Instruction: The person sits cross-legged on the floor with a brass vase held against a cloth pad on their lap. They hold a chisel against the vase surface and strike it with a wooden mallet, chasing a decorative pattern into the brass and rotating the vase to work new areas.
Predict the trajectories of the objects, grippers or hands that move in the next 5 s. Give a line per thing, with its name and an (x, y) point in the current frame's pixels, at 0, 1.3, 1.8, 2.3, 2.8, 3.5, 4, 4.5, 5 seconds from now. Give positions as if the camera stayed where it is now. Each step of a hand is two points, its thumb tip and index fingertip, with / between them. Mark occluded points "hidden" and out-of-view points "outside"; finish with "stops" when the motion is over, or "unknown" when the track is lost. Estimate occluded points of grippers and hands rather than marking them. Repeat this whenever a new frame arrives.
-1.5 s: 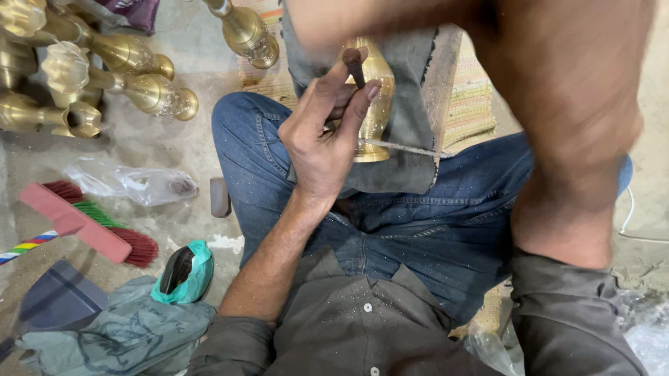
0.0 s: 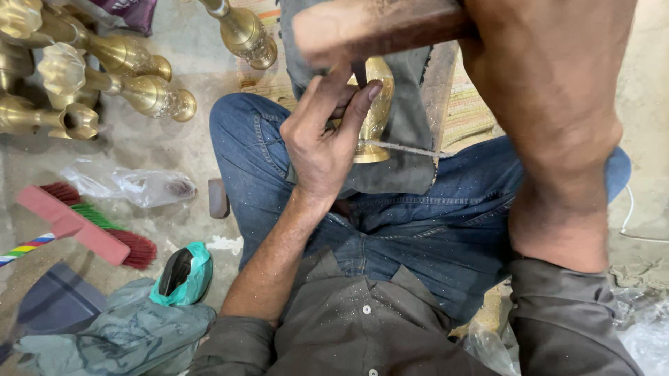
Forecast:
wooden mallet: (418, 23) (409, 24) (412, 17) (452, 21) (410, 26) (430, 16) (453, 23) (421, 31) (452, 24)
right hand: (479, 9)/outside (455, 20)/outside (467, 35)/(459, 16) (439, 28)/(457, 32) (441, 26)/(458, 15) (454, 33)/(454, 15) (424, 31)/(448, 38) (446, 31)/(458, 2) (463, 43)/(483, 8)

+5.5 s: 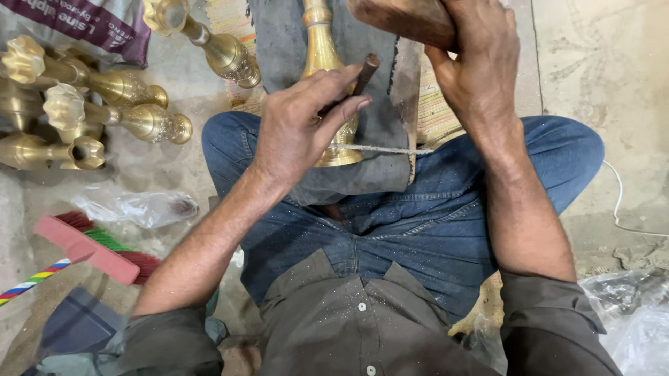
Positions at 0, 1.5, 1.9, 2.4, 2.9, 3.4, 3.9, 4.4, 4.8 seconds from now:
wooden mallet: (418, 19) (420, 41) (417, 45) (438, 27) (458, 24) (418, 43) (448, 32) (457, 28) (464, 28)
right hand: (434, 44)/outside (426, 46)/(444, 31) (421, 42)/(442, 33) (435, 46)/(453, 11) (417, 45)/(432, 50) (430, 37)/(439, 31) (428, 32)/(448, 17) (417, 43)/(428, 51) (423, 42)/(437, 49)

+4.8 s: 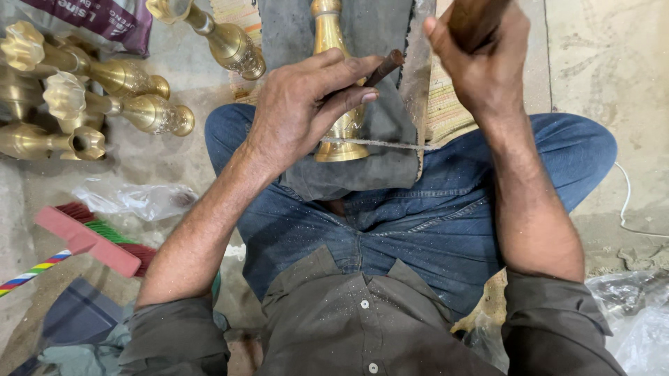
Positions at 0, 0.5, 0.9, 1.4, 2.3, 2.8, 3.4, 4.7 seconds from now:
wooden mallet: (476, 21) (428, 44) (430, 42) (476, 29) (381, 58) (392, 22) (451, 29) (467, 27)
dark metal chisel: (374, 76) (368, 82) (366, 84) (371, 81) (285, 13) (362, 94) (364, 100) (366, 98)
engraved brass vase: (332, 63) (332, 63) (332, 63) (332, 63) (337, 86) (333, 74) stops
left hand: (373, 101)/(377, 60) (373, 101)/(373, 73) (370, 104)/(372, 77) (366, 105)/(372, 69) (296, 10)/outside (371, 112)/(367, 80) (366, 123)/(362, 87) (369, 120)/(367, 80)
right hand: (433, 35)/(448, 42) (432, 29)/(452, 25) (445, 36)/(461, 29) (439, 35)/(463, 24) (375, 107)/(393, 66) (422, 46)/outside (448, 38)/(456, 19) (433, 41)/(453, 39)

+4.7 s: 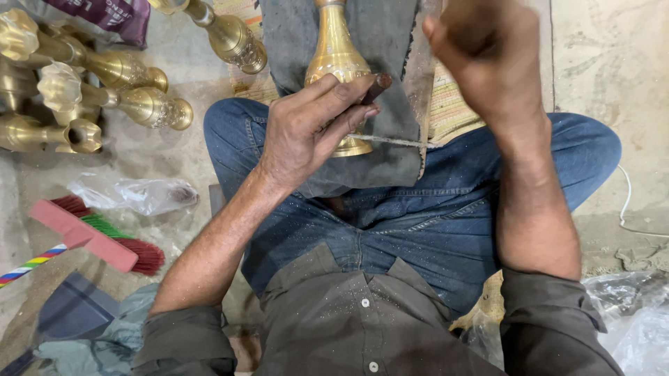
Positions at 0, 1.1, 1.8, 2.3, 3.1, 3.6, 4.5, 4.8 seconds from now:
wooden mallet: (473, 23) (431, 45) (436, 47) (442, 28) (424, 46) (469, 26) (422, 48) (436, 37)
left hand: (371, 117)/(370, 76) (372, 120)/(374, 78) (369, 121)/(373, 85) (362, 111)/(365, 88) (364, 118)/(368, 83) (362, 119)/(364, 82) (367, 115)/(363, 84) (366, 114)/(369, 74)
right hand: (438, 36)/(458, 35) (445, 38)/(456, 14) (437, 40)/(449, 11) (440, 37)/(448, 9) (439, 40)/(466, 47) (434, 39)/(468, 51) (445, 44)/(447, 20) (454, 39)/(458, 6)

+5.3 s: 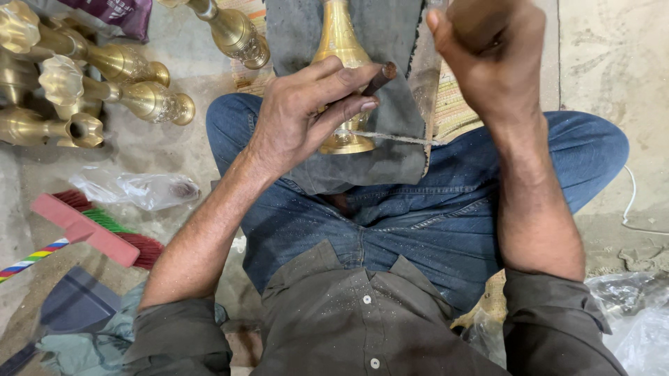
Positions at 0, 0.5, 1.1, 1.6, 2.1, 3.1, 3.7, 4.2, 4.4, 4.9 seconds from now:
wooden mallet: (481, 23) (427, 44) (423, 50) (439, 36) (479, 22) (432, 38) (448, 29) (423, 49) (427, 27) (397, 44)
dark metal chisel: (372, 85) (365, 90) (366, 89) (367, 88) (370, 86) (363, 89) (362, 85) (334, 87) (324, 89) (353, 99)
left hand: (368, 112)/(374, 72) (369, 112)/(365, 91) (369, 109)/(367, 88) (365, 106)/(371, 79) (361, 111)/(370, 78) (361, 110)/(363, 82) (359, 107)/(365, 71) (359, 109)/(362, 85) (344, 102)/(341, 70) (356, 120)/(350, 94)
right hand: (450, 29)/outside (439, 20)/(457, 21) (452, 40)/(453, 24) (460, 29)/(465, 9) (435, 30)/outside (448, 28)/(460, 21) (453, 48)/(459, 40) (449, 44)/(455, 29) (434, 49)/(438, 12) (460, 54)/(449, 27)

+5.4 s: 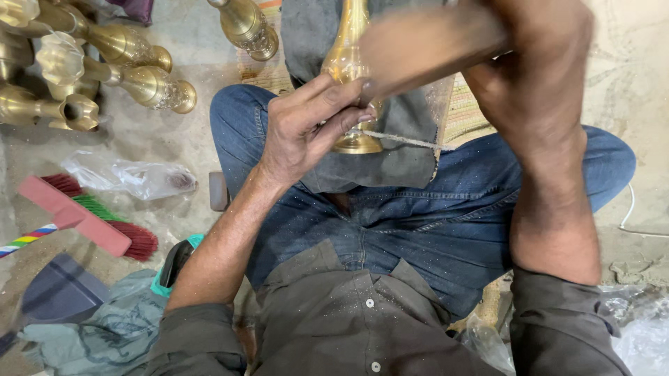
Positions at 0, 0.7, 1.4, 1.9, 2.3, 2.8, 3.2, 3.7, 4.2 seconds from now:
wooden mallet: (450, 42) (474, 32) (415, 63) (440, 51) (394, 49) (395, 60) (427, 19) (401, 19) (408, 33)
dark metal chisel: (363, 97) (365, 96) (364, 99) (363, 101) (285, 73) (314, 101) (344, 95) (362, 90) (360, 87)
engraved brass vase: (349, 71) (349, 71) (349, 71) (349, 71) (349, 81) (353, 83) (365, 73) stops
left hand: (363, 116)/(363, 84) (364, 117)/(366, 83) (368, 119)/(373, 94) (360, 121)/(362, 88) (300, 91)/(292, 67) (321, 108)/(313, 92) (365, 111)/(349, 77) (370, 107)/(356, 80) (370, 103)/(357, 77)
right hand: (476, 54)/(470, 30) (466, 41)/(461, 13) (448, 50)/(455, 30) (466, 63)/(468, 29) (379, 100)/(418, 80) (385, 117)/(381, 69) (413, 63)/(442, 19) (442, 37)/outside (462, 38)/(456, 1)

